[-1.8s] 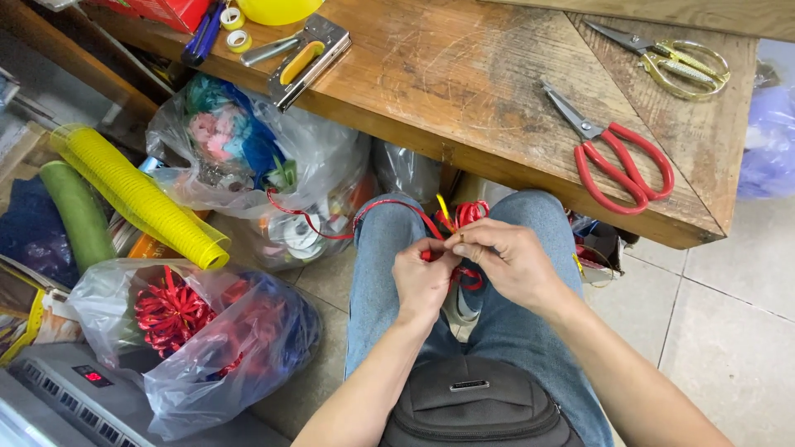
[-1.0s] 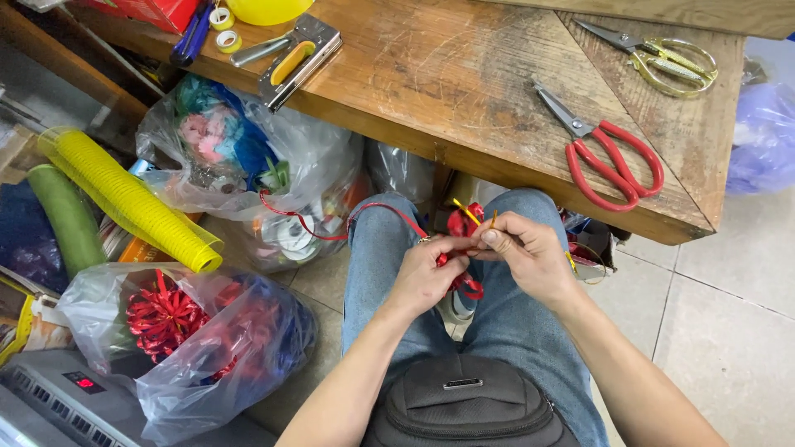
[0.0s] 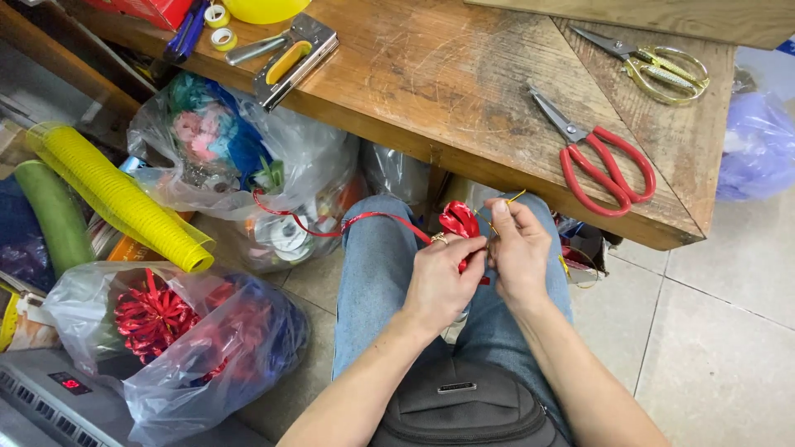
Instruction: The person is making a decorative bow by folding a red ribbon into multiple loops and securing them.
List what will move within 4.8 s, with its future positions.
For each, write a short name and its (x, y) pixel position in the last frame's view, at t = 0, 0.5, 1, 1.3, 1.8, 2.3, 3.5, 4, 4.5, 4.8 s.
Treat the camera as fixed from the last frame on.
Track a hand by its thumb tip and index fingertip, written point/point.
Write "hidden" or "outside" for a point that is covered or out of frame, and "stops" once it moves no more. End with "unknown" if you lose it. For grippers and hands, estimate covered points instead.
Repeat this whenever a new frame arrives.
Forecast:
red ribbon bow with gold twist tie: (460, 233) (456, 244) (459, 244) (470, 238) (467, 249) (463, 245) (475, 268) (489, 241) (465, 233) (461, 233)
left hand: (481, 253)/(489, 243) (469, 252)/(475, 241) (475, 256)/(483, 245) (475, 251)/(474, 237) (479, 247)/(466, 236) (482, 246)/(458, 233) (481, 260)/(479, 261) (479, 264)/(481, 253) (461, 236)/(456, 225) (454, 239)/(452, 228)
right hand: (500, 205)/(489, 202) (497, 237)/(498, 228) (486, 242)/(484, 242) (487, 229)/(485, 228) (482, 230)/(475, 229) (490, 218)/(484, 218) (486, 263)/(472, 263) (494, 251)/(512, 268) (517, 235)/(505, 213) (513, 239)/(513, 223)

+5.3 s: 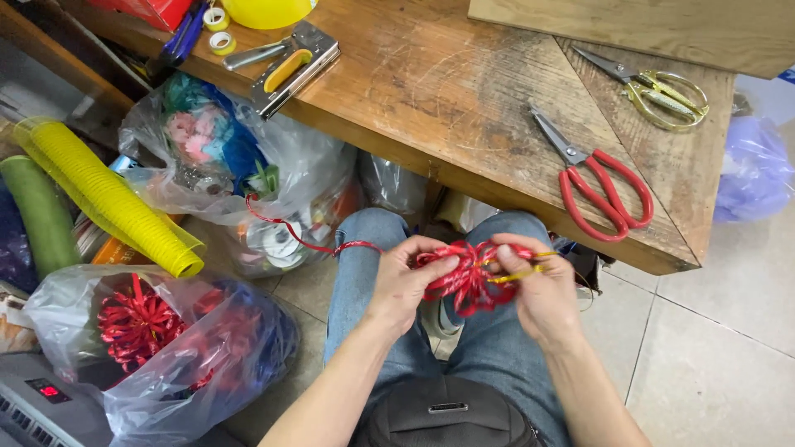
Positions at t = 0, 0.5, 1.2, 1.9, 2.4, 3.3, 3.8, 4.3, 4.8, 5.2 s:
red ribbon bow with gold twist tie: (471, 273) (469, 264) (501, 296) (478, 280) (470, 311) (489, 330) (498, 330) (484, 317) (431, 333) (440, 353)
left hand: (461, 261)/(447, 243) (475, 268)/(470, 260) (498, 290)/(495, 279) (470, 287)/(465, 274) (440, 295)/(435, 289) (477, 338)/(467, 308) (487, 357)/(482, 327) (425, 346)/(424, 314) (424, 336)/(418, 309) (438, 342)/(433, 324)
right hand: (498, 250)/(498, 237) (505, 253)/(508, 232) (498, 250)/(499, 245) (487, 271)/(499, 245) (509, 306)/(525, 262) (501, 343)/(523, 282) (530, 339)/(542, 297) (493, 328)/(513, 263) (499, 357)/(483, 293) (458, 338)/(465, 323)

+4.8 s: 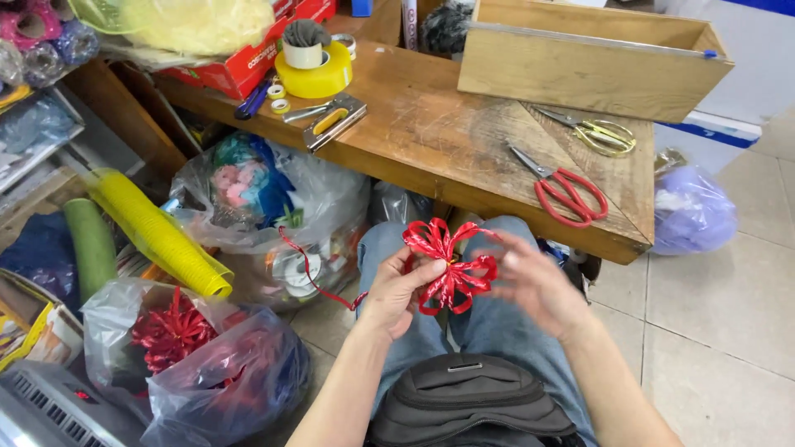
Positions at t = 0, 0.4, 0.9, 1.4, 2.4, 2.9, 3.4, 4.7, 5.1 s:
red ribbon bow with gold twist tie: (450, 266) (460, 279) (459, 270) (473, 270) (482, 254) (490, 252) (477, 281) (436, 288) (401, 321)
red-handled scissors: (554, 183) (554, 183) (554, 183) (554, 183) (554, 183) (554, 183) (554, 183) (534, 200) (467, 311)
long red printed ribbon: (333, 297) (333, 297) (333, 297) (333, 297) (333, 297) (369, 276) (371, 255) hidden (295, 264)
left hand: (445, 264)/(439, 251) (456, 264)/(451, 259) (446, 278)/(441, 270) unknown
right hand: (500, 258)/(485, 233) (470, 265)/(474, 257) (476, 267)/(475, 268) (484, 269)/(481, 263) (491, 248)/(503, 224) (502, 248)/(519, 223) (491, 277)/(503, 255) (543, 215)/(529, 215) (478, 328)/(453, 318)

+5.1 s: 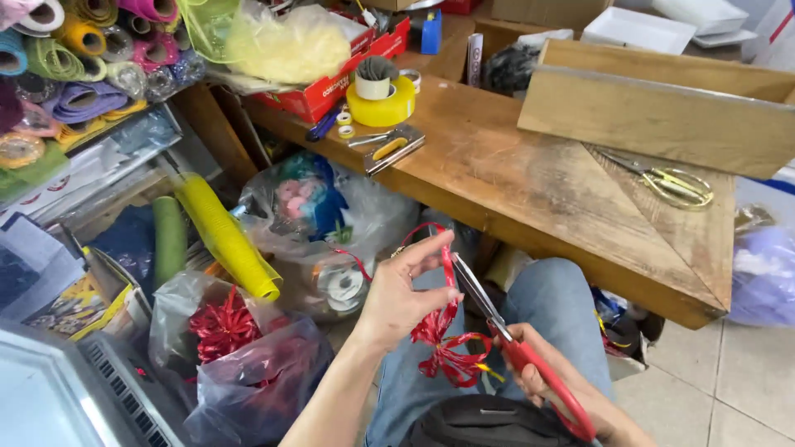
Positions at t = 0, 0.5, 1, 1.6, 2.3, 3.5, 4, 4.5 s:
red ribbon bow with gold twist tie: (447, 345) (453, 348) (453, 337) (210, 310) (218, 326) stops
red-handled scissors: (512, 348) (505, 345) (555, 321) (577, 292) (619, 231) stops
long red printed ribbon: (366, 273) (371, 264) hidden hidden (445, 327) (717, 294) (624, 296) (593, 286)
left hand: (457, 295)/(451, 235) (459, 295)/(454, 240) (424, 286)/(410, 228) (235, 269)/(235, 235) (532, 414)/(566, 399) unknown
right hand: (525, 366)/(497, 353) (518, 368)/(495, 355) (564, 350)/(525, 339) (576, 298)/(560, 308) (459, 309)/(451, 341) (661, 307)/(668, 261) (619, 293)/(615, 279) (585, 298)/(593, 272)

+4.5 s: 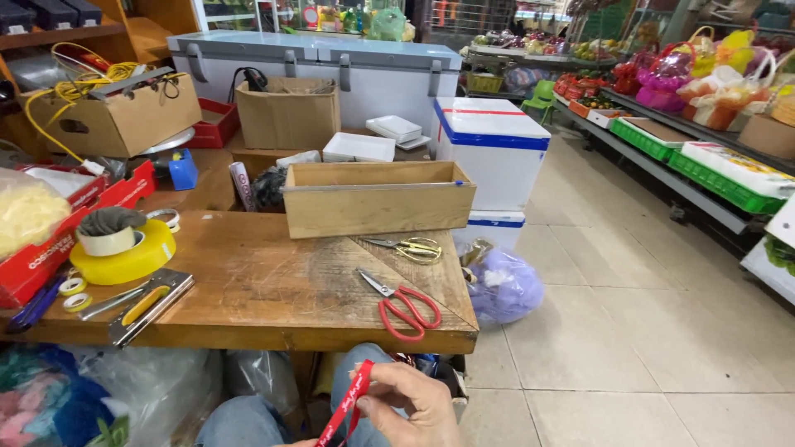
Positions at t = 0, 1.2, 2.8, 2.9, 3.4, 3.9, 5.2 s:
long red printed ribbon: (354, 391) (238, 391) (312, 438) (314, 443) outside outside (319, 446)
right hand: (361, 400)/(359, 372) outside/(289, 436) outside outside outside outside/(311, 443) outside/(319, 439)

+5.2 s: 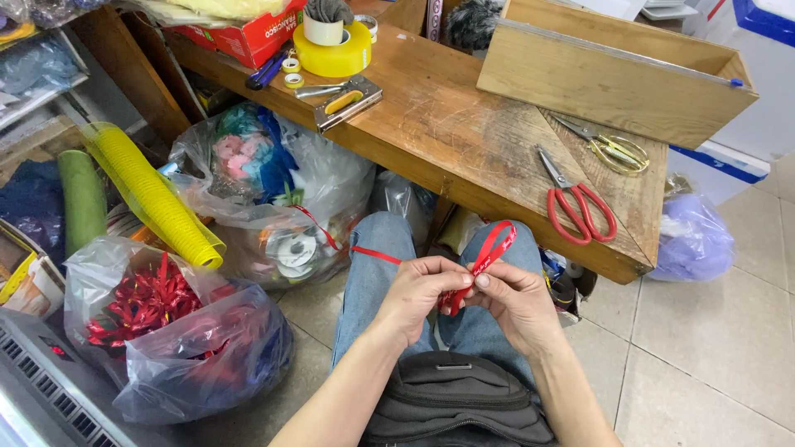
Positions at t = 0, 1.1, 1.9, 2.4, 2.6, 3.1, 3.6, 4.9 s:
long red printed ribbon: (475, 273) (520, 255) (578, 253) (561, 251) (482, 297) (466, 305) (455, 317) (475, 294)
left hand: (471, 279)/(471, 275) (426, 256)/(444, 267) (367, 246)/(362, 255) (391, 48)/(404, 65) (468, 95)/(460, 112) (447, 272)/(442, 283) (455, 333)/(449, 319) (437, 280)/(450, 248)
right hand: (476, 279)/(473, 268) (526, 252)/(523, 252) (594, 253)/(595, 253) (571, 252)/(569, 246) (480, 297)/(472, 299) (465, 303)/(459, 303) (462, 306)/(455, 313) (474, 281)/(467, 279)

